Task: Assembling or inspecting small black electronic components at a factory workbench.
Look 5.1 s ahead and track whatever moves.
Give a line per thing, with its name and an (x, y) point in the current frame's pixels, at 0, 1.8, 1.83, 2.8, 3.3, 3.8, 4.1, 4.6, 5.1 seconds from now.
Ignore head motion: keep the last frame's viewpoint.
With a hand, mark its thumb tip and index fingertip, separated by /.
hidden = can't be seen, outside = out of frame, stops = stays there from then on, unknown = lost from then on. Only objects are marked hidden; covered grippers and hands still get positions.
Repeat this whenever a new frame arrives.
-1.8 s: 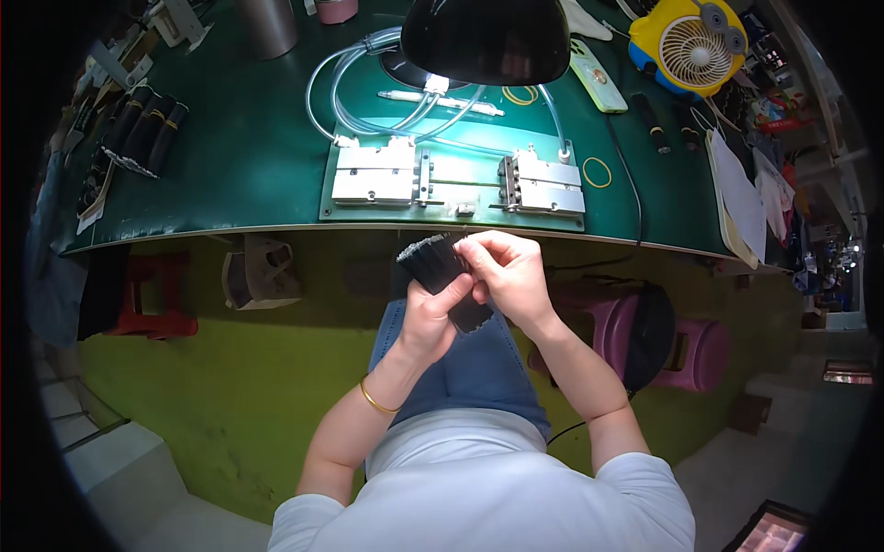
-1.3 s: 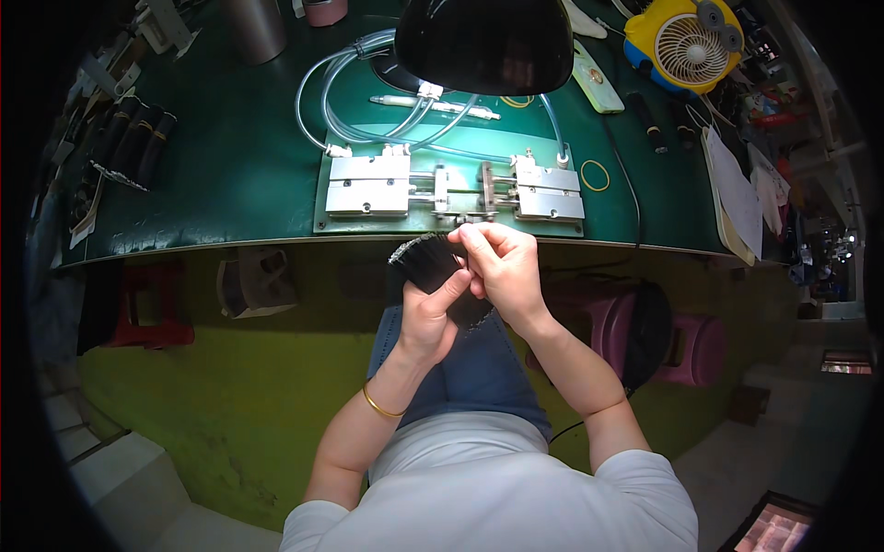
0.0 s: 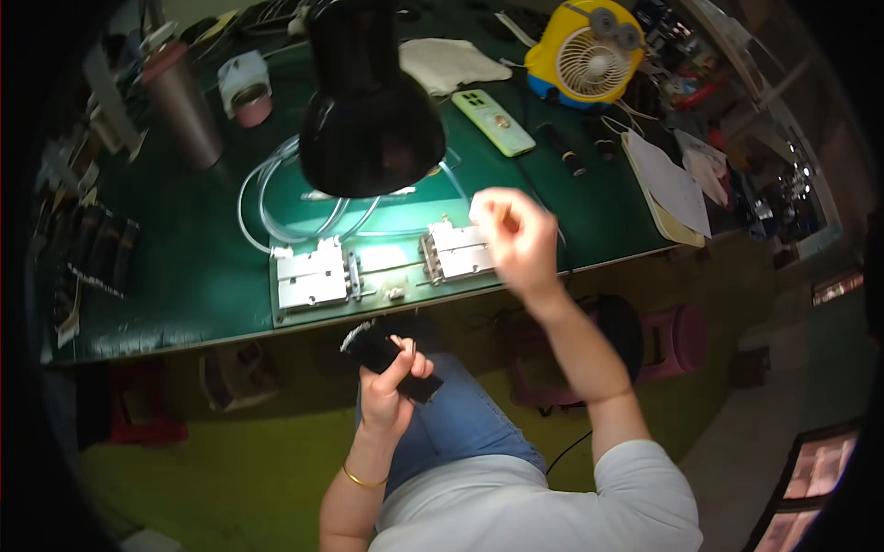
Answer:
bundle of thin black wires: (391, 362) (427, 376) (427, 376) (407, 364) (397, 352) stops
smartphone in light green case: (493, 123) (529, 128) (517, 125) (498, 134) stops
left hand: (410, 351)/(403, 350) (440, 368)/(436, 364) (439, 368)/(435, 364) (433, 355)/(431, 345) (417, 338)/(417, 328) unknown
right hand: (472, 212)/(477, 199) (533, 117)/(513, 107) (516, 116)/(508, 103) (418, 328)/(412, 333) (404, 302)/(396, 314) (403, 298)/(397, 314) (405, 295)/(400, 316) (400, 309)/(395, 321) (406, 297)/(401, 313)

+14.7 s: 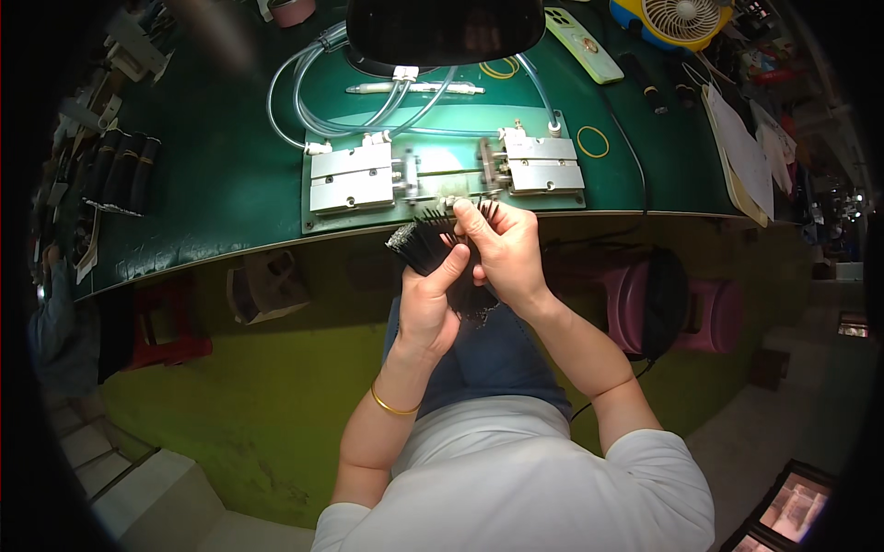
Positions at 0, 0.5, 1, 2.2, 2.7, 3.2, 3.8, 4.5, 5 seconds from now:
left hand: (463, 244)/(462, 239) (465, 250)/(467, 243) (466, 245)/(464, 235) (468, 251)/(465, 246) (467, 252)/(467, 246) (469, 253)/(466, 247) (471, 262)/(470, 253) (469, 264)/(463, 252) (475, 258)/(472, 248)
right hand: (461, 206)/(456, 232) (456, 213)/(453, 235) (460, 207)/(451, 225) (460, 212)/(452, 231) (457, 215)/(450, 233) (461, 214)/(453, 231) (463, 222)/(458, 243) (463, 231)/(454, 245) (470, 217)/(462, 233)

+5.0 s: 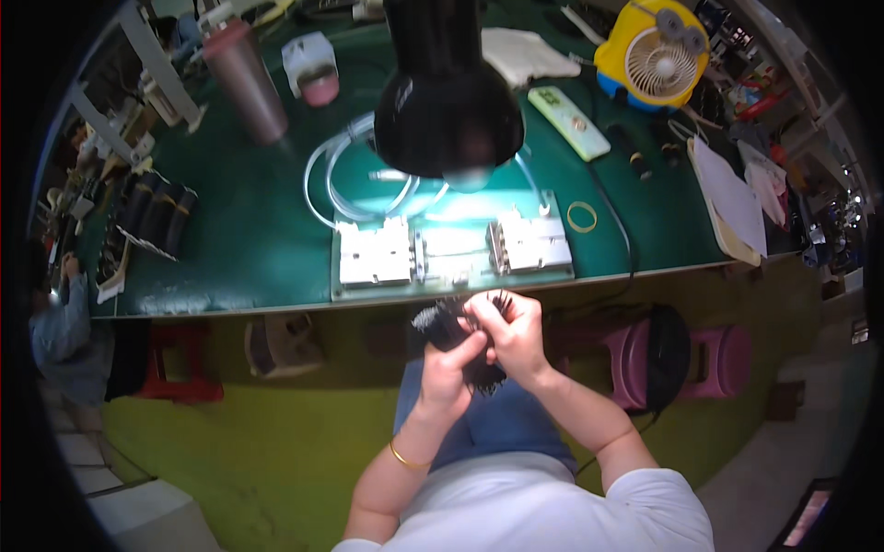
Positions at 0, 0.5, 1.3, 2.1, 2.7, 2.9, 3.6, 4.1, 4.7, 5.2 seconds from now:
bundle of thin black wires: (457, 341) (457, 349) (452, 341) (448, 343) (447, 346) (440, 351) (446, 355) (449, 352) (449, 343) (461, 385)
left hand: (480, 332)/(477, 325) (482, 340)/(480, 334) (478, 331)/(473, 329) (475, 331)/(470, 328) (470, 334)/(474, 332) (464, 341)/(470, 333) (466, 342)/(472, 334) (467, 340)/(472, 330) (469, 333)/(467, 323) (477, 378)/(476, 364)
right hand: (475, 298)/(467, 312) (474, 306)/(467, 320) (465, 293)/(460, 308) (465, 294)/(457, 307) (466, 296)/(462, 313) (462, 310)/(458, 319) (462, 307)/(456, 319) (464, 295)/(457, 314) (460, 289)/(463, 317) (471, 346)/(469, 361)

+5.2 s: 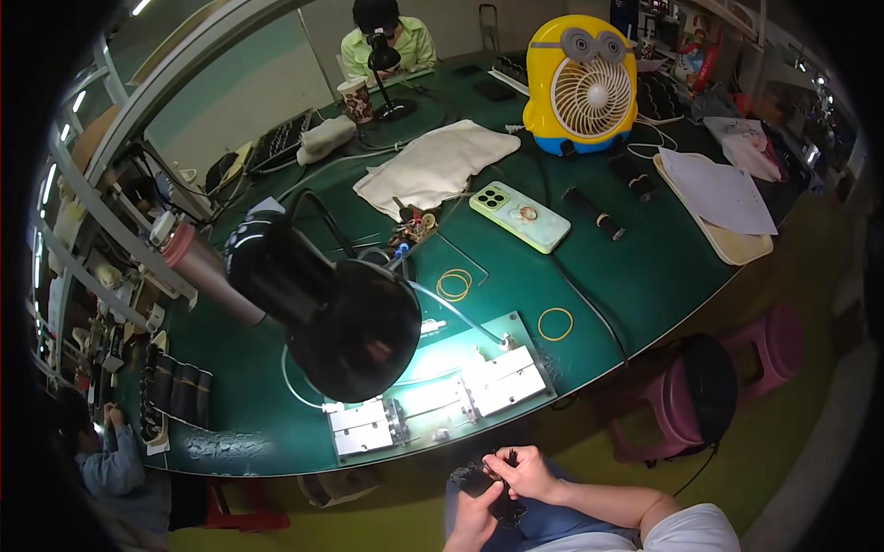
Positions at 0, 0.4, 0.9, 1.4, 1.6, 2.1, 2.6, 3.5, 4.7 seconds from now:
bundle of thin black wires: (485, 491) (476, 481) (455, 488) (451, 472) stops
left hand: (500, 481)/(498, 468) (496, 474)/(495, 464) (476, 477)/(476, 465) (470, 459)/(470, 451) (469, 456)/(469, 451) (468, 454)/(468, 444) stops
right hand: (484, 457)/(487, 469) (485, 448)/(480, 457) (465, 458)/(463, 463) (454, 429)/(453, 440) (453, 426)/(451, 439) stops

